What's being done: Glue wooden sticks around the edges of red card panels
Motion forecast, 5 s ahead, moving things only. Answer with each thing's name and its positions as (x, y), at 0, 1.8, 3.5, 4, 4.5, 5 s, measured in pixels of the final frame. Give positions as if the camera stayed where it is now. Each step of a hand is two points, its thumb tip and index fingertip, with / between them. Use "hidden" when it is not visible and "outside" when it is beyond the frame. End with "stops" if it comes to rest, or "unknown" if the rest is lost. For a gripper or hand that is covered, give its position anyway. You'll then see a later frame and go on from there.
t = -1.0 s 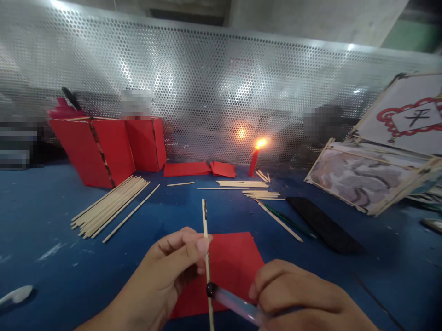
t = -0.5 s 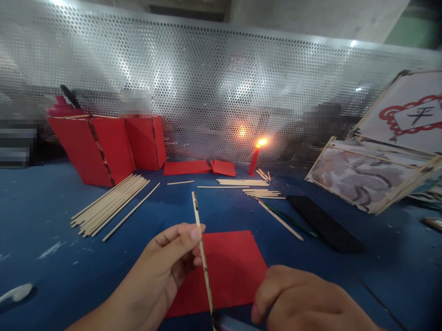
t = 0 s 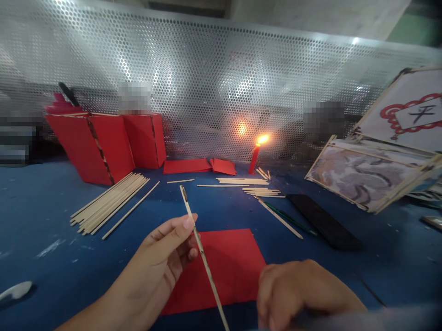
translucent hot glue stick: (345, 322) (293, 265) hidden (262, 265) (264, 269) (258, 277)
left hand: (200, 219)/(194, 219) (200, 221)/(193, 223) (183, 214)/(185, 211) (178, 215)/(181, 209) (181, 216)/(183, 211) (182, 218)/(185, 212)
right hand: (284, 326)/(271, 318) (263, 284)/(264, 283) unknown

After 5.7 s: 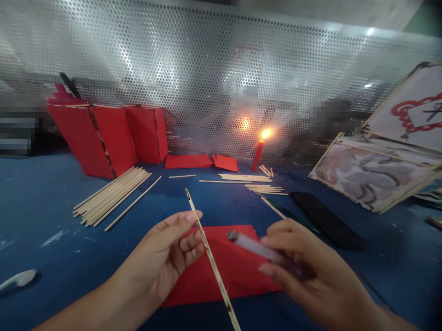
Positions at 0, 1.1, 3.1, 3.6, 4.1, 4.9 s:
long wooden stick with glue spots: (209, 253) (211, 257) hidden (230, 265) (220, 260) (214, 290)
translucent hot glue stick: (271, 256) (275, 215) (281, 228) stops
left hand: (193, 218)/(196, 216) (206, 220)/(198, 217) unknown
right hand: (267, 259)/(261, 255) (269, 215)/(264, 214) (251, 267)/(256, 284) (251, 325)/(249, 320) (236, 257)/(242, 274) (232, 287)/(233, 298)

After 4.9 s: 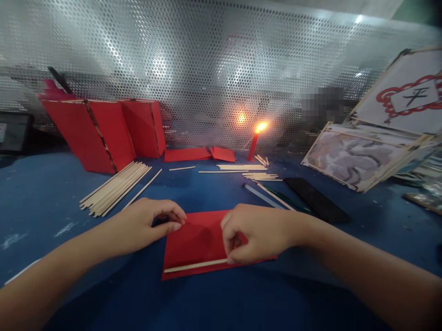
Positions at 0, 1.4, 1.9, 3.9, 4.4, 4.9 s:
left hand: (179, 223)/(185, 223) (184, 219)/(184, 223) (184, 218)/(185, 222) (195, 260)/(202, 243) (197, 262)/(202, 244) (195, 260)/(205, 249)

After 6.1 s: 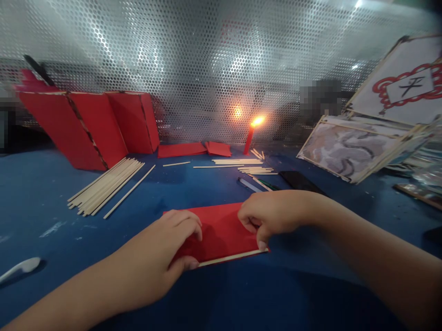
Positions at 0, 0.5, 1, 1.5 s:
left hand: (191, 255)/(200, 247) (190, 256)/(203, 250) (161, 209)/(166, 230) (174, 199)/(179, 198)
right hand: (267, 250)/(261, 231) (242, 236)/(239, 236) (230, 205)/(219, 216) (230, 264)/(231, 264)

